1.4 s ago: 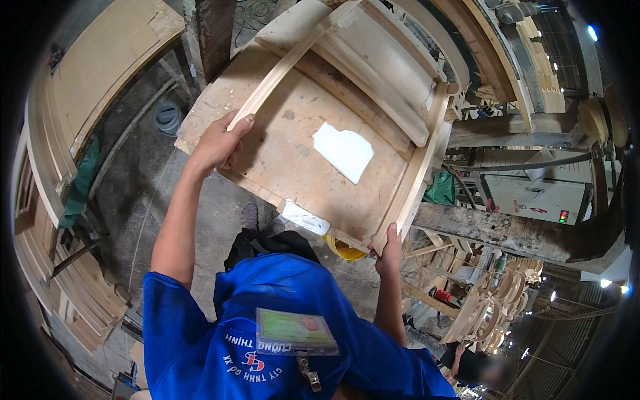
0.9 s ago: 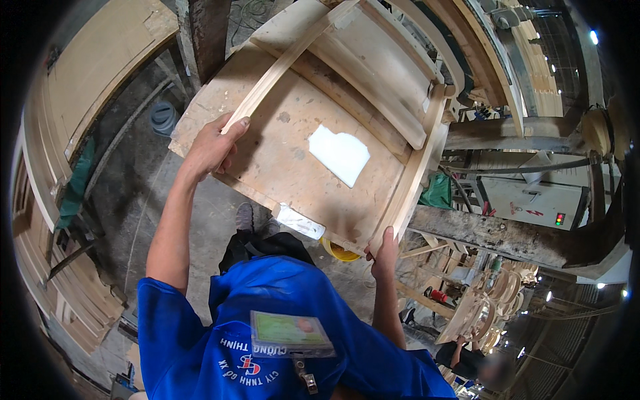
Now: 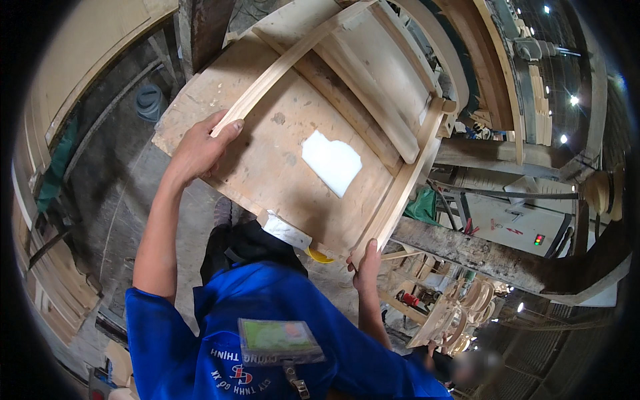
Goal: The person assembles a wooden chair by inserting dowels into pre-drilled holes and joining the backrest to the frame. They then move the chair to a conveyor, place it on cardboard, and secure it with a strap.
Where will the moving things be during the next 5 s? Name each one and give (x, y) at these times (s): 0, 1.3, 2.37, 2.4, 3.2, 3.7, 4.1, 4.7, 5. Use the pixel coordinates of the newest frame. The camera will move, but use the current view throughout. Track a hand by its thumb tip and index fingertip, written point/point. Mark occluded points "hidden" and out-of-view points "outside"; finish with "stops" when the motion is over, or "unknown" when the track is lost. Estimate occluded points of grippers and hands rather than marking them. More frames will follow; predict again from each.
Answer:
wooden chair frame with curved backrest: (370, 98) (369, 95) (373, 101) (373, 101) (369, 99) (358, 90) (362, 90) stops
left hand: (239, 124)/(231, 116) (239, 122)/(228, 118) (231, 125)/(223, 117) (231, 125)/(223, 117) (231, 127)/(220, 120) (226, 146)/(209, 118) (211, 170)/(208, 128) (212, 163)/(202, 130) (216, 151)/(202, 125)
right hand: (376, 240)/(364, 241) (379, 243)/(362, 246) (371, 247)/(359, 249) (371, 247)/(359, 249) (371, 248)/(357, 250) (366, 249)/(361, 251) (366, 253)/(362, 258) stops

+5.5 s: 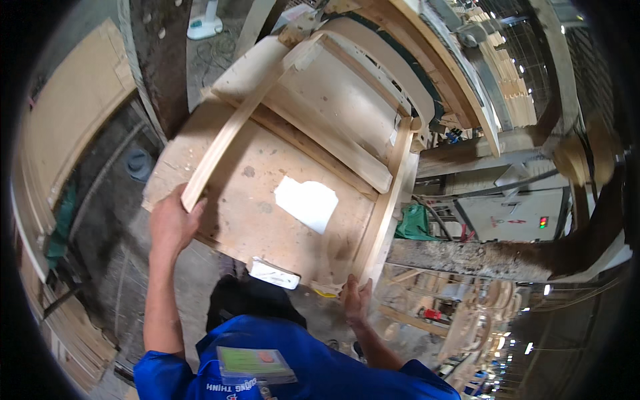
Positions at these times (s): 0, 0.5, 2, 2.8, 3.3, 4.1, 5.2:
wooden chair frame with curved backrest: (330, 138) (355, 146) (411, 271) (417, 261) (388, 217) (397, 224) (349, 173)
left hand: (202, 203)/(190, 187) (198, 202)/(187, 185) (364, 266)/(350, 245) (342, 260)/(334, 238) (211, 212)/(203, 192) (189, 230)/(178, 227) (185, 226)/(160, 221)
right hand: (351, 276)/(355, 276) (346, 272)/(350, 274) (322, 277)/(333, 267) (318, 283)/(329, 276) (320, 273)/(329, 267) (338, 295)/(331, 284) (348, 325)/(350, 290)

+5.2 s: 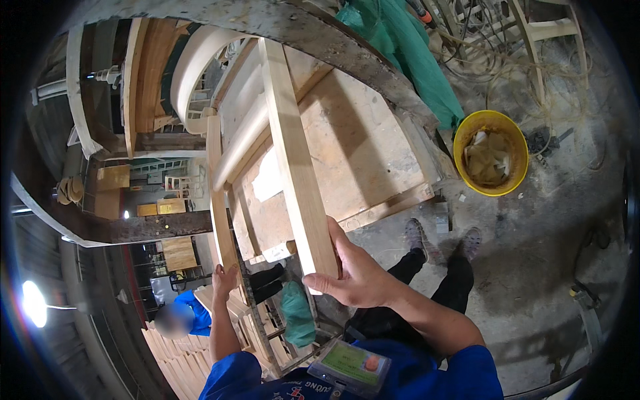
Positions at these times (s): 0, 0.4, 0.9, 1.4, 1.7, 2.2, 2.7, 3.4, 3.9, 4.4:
left hand: (237, 261)/(230, 267) (236, 263)/(229, 272) (243, 260)/(244, 258) (259, 257)/(262, 254) (260, 255)/(265, 253) (258, 248)/(260, 244) (281, 309)/(293, 303) (356, 363)/(369, 361) (318, 383)/(327, 379) (314, 387)/(323, 385)
right hand: (306, 278)/(312, 220) (308, 263)/(316, 222) (336, 223)/(354, 203) (358, 194)/(376, 193) (376, 183)/(388, 187) (352, 203)/(366, 178) (329, 238)/(340, 229) (323, 278)/(328, 277) (284, 367)/(288, 364) (258, 391)/(261, 389)

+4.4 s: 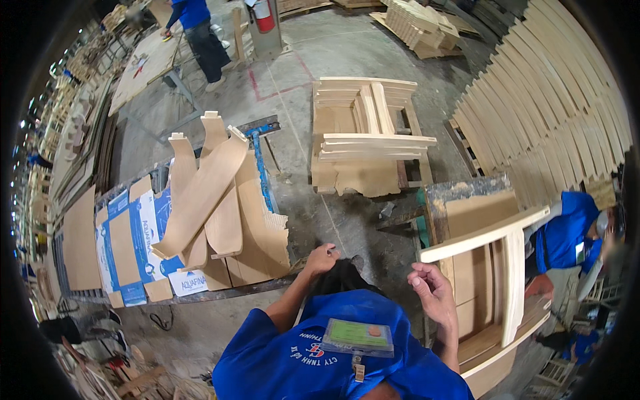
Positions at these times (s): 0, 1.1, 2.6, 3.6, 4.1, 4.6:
left hand: (341, 251)/(334, 245) (303, 238)/(301, 241) outside outside outside outside
right hand: (414, 280)/(415, 268) (417, 170)/(412, 157) (183, 357)/(179, 349) outside outside outside

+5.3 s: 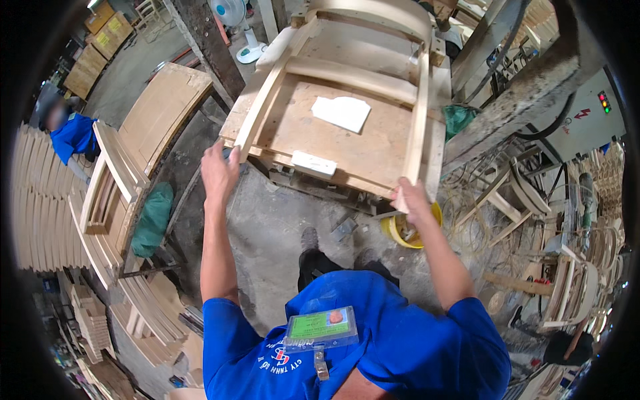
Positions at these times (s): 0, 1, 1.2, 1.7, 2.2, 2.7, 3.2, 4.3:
wooden chair frame with curved backrest: (352, 79) (355, 74) (353, 75) (349, 75) (332, 102) (337, 135) (327, 181) (440, 301)
left hand: (236, 148)/(222, 139) (266, 129)/(256, 125) (265, 129)/(256, 125) (253, 133)/(247, 125) (209, 180)/(211, 161) (258, 125)/(255, 135) (236, 156)/(250, 161) (446, 243)/(449, 253)
right hand: (399, 177)/(401, 180) (406, 187)/(409, 180) (406, 186)/(409, 180) (396, 193)/(400, 186) (394, 267)/(399, 259) (386, 232)/(393, 230) (371, 305)/(394, 297) outside

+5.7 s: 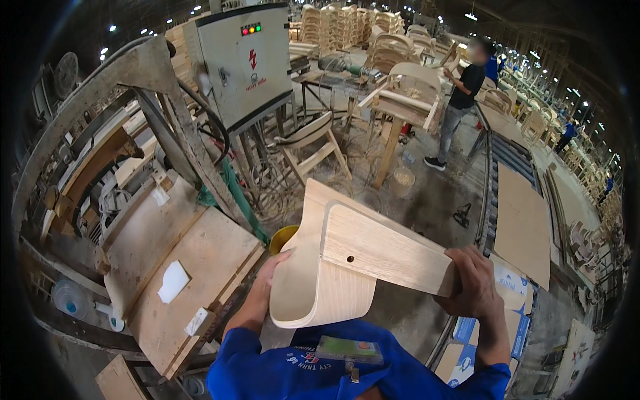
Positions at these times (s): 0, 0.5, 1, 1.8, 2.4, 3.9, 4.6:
wooden chair frame with curved backrest: (385, 255) (396, 252) (402, 252) (404, 255) (411, 253) (509, 319) (501, 331)
left hand: (292, 252)/(303, 252) (307, 248)/(318, 248) (323, 251)/(335, 254) unknown
right hand: (439, 289)/(447, 255) (442, 291)/(445, 255) (441, 288)/(445, 251) (443, 289)/(445, 251) (444, 284)/(445, 249) (497, 363)/(514, 362) (414, 365)/(408, 370)

